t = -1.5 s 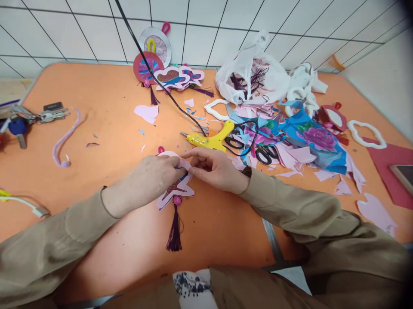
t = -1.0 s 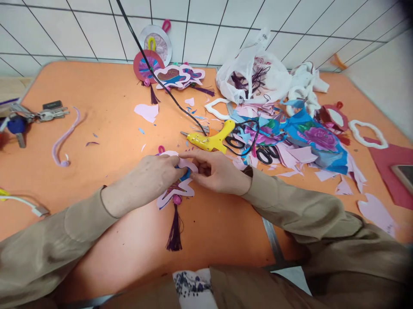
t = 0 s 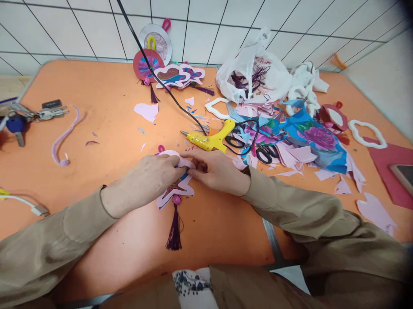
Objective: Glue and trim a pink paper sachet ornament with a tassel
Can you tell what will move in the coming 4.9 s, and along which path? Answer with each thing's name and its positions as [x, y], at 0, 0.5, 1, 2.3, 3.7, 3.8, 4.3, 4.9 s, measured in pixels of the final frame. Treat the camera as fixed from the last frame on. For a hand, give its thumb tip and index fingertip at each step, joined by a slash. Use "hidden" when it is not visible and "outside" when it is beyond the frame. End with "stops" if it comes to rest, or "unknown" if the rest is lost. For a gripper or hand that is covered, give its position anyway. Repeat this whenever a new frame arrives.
yellow hot glue gun: [211, 139] [211, 139] [211, 139] [211, 139] [211, 139] [211, 139] [209, 142] [217, 122]
left hand: [183, 184]/[178, 177] [177, 186]/[181, 185] [174, 189]/[175, 187] [180, 190]/[178, 187] [168, 158]/[174, 157] [168, 158]/[172, 158] [168, 161]/[167, 169] [168, 163]/[167, 170]
right hand: [189, 169]/[178, 159] [189, 170]/[177, 159] [186, 168]/[178, 161] [186, 170]/[177, 150] [189, 166]/[190, 167] [190, 166]/[190, 168] [217, 136]/[203, 134] [225, 132]/[216, 122]

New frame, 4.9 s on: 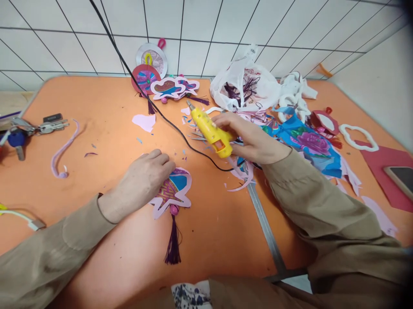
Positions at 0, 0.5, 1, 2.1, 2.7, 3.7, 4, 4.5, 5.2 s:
yellow hot glue gun: [212, 132] [216, 163] [211, 165] [219, 162] [207, 142] stops
left hand: [166, 172]/[165, 179] [166, 172]/[166, 180] [167, 173]/[167, 179] [166, 173]/[166, 179] [167, 172]/[166, 179] [166, 170]/[175, 167] [167, 171]/[172, 173] [168, 174]/[170, 176] [172, 175]/[175, 173]
right hand: [219, 142]/[211, 133] [210, 177]/[216, 170] [208, 182]/[214, 170] [214, 177]/[227, 167] [223, 146]/[204, 137] [193, 180]/[191, 186] [194, 179]/[188, 185] [194, 178]/[186, 182] [195, 177]/[184, 180]

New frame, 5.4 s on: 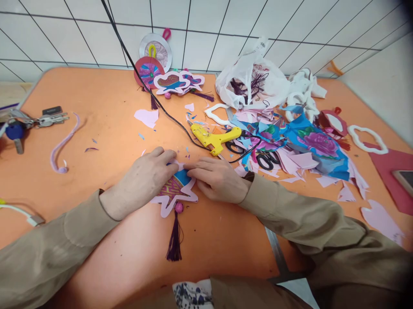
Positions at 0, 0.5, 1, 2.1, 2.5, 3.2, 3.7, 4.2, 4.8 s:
pink paper sachet ornament with tassel: [176, 184] [176, 183] [177, 184] [173, 184] [172, 186] [172, 171] [172, 167] [177, 165] [185, 169]
left hand: [175, 172]/[178, 170] [171, 172]/[176, 172] [170, 171]/[173, 173] [163, 161]/[175, 151] [171, 160]/[171, 168] [177, 150]/[170, 167] [178, 151]/[169, 167] [174, 154]/[168, 166] [174, 163]/[181, 169]
right hand: [196, 174]/[187, 177] [205, 163]/[192, 162] [204, 169]/[188, 165] [195, 166]/[186, 159] [187, 175]/[183, 168] [193, 163]/[195, 169] [201, 154]/[192, 150] [228, 137]/[228, 159] [217, 171]/[196, 153]

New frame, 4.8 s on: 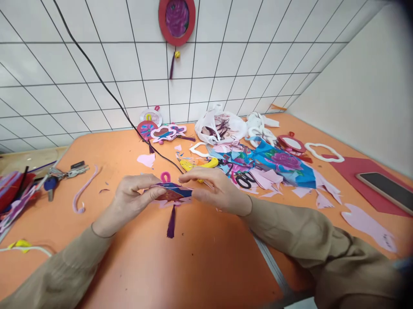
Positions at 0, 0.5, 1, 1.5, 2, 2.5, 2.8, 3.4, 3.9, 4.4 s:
pink paper sachet ornament with tassel: [172, 192] [171, 194] [173, 196] [177, 200] [177, 206] [177, 205] [177, 206] [181, 206] [181, 207] [179, 200]
left hand: [164, 189]/[170, 193] [167, 178]/[165, 192] [170, 178]/[168, 196] [170, 177]/[170, 203] [173, 178]/[170, 200] [174, 185]/[171, 201] [178, 186]/[175, 200] [174, 184]/[168, 205] [178, 195]/[175, 200] [177, 191]/[177, 192]
right hand: [188, 190]/[179, 181] [184, 181]/[191, 191] [182, 184]/[181, 187] [182, 183]/[181, 185] [181, 191]/[186, 193] [181, 191]/[185, 191] [181, 190]/[184, 190] [181, 187]/[184, 188] [179, 188]/[182, 187] [184, 189]/[183, 192]

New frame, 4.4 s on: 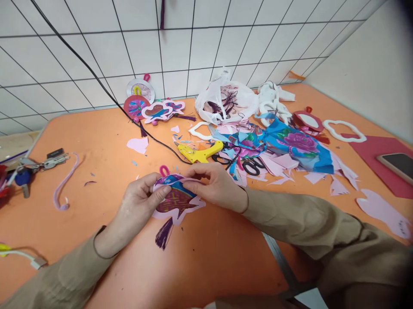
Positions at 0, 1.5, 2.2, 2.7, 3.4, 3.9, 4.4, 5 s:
pink paper sachet ornament with tassel: [176, 197] [177, 197] [179, 202] [177, 201] [176, 201] [175, 199] [176, 199] [184, 201]
left hand: [174, 186]/[173, 186] [173, 185]/[173, 187] [179, 188]/[176, 191] [177, 184]/[176, 189] [176, 183]/[175, 193] [171, 178]/[169, 189] [174, 180]/[174, 188] [184, 193]/[180, 189]
right hand: [182, 183]/[181, 186] [182, 180]/[189, 183] [178, 183]/[185, 184] [182, 182]/[189, 186] [181, 180]/[176, 164] [194, 154]/[206, 175] [189, 157]/[182, 156] [178, 179]/[186, 187]

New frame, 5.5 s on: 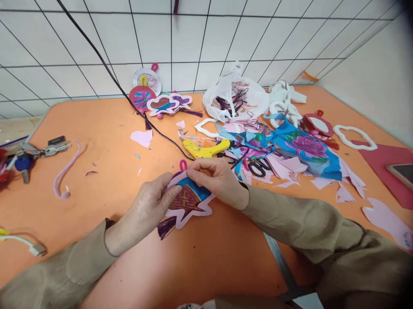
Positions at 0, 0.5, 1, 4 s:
pink paper sachet ornament with tassel: [187, 197] [186, 199] [188, 201] [179, 193]
left hand: [180, 185]/[176, 194] [183, 182]/[177, 196] [185, 184]/[179, 198] [167, 179]/[166, 181]
right hand: [186, 171]/[192, 181] [185, 172]/[191, 180] [182, 178]/[195, 182] [207, 154]/[213, 157]

